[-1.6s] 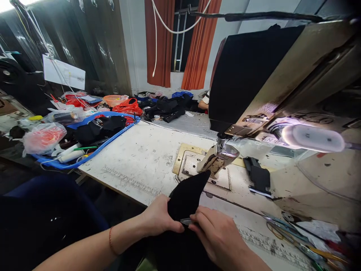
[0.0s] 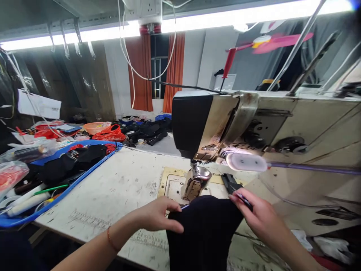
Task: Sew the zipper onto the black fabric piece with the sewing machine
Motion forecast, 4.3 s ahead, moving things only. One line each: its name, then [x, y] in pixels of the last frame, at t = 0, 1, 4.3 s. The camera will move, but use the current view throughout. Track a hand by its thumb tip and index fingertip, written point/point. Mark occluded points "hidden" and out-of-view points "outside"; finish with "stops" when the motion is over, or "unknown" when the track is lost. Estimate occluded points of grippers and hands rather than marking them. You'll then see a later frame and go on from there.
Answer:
black fabric piece with zipper: [203, 233] [199, 187] hidden
small thread snips: [244, 200] [215, 182] hidden
left hand: [184, 232]/[180, 221] [196, 172]/[199, 165] unknown
right hand: [231, 195]/[236, 205] [211, 183]/[204, 176] unknown

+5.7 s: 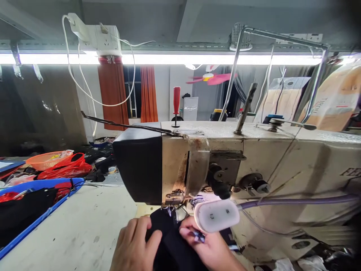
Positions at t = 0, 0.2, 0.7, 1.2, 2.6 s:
black fabric piece with zipper: [172, 245] [179, 243] [177, 239] [178, 241] [176, 245]
small thread snips: [199, 236] [197, 230] [192, 231] [192, 228] hidden
right hand: [183, 226]/[181, 233] [188, 223]/[185, 228] [188, 229]/[179, 221] [186, 227]/[177, 214] [182, 213]/[174, 213]

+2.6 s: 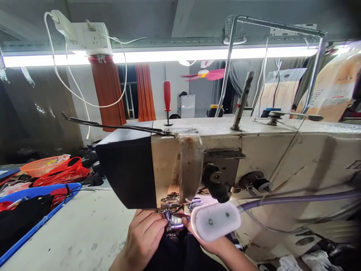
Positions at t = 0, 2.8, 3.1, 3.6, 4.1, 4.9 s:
black fabric piece with zipper: [176, 252] [180, 262] [165, 261] outside outside [164, 265]
small thread snips: hidden [200, 233] [200, 270] [196, 262] [191, 250] outside
left hand: [162, 219]/[168, 223] [141, 200]/[146, 197] [148, 223]/[153, 221] [166, 234]/[169, 245] [177, 247]/[176, 248] [166, 226]/[165, 227]
right hand: [181, 217]/[173, 216] [190, 231]/[188, 226] [182, 257]/[186, 263] [181, 248]/[176, 255] [185, 253]/[177, 255] [182, 243]/[169, 241]

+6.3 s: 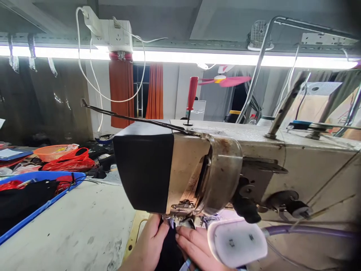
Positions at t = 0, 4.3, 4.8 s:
left hand: [168, 218]/[172, 217] [174, 242]/[169, 207] [153, 233]/[159, 217]

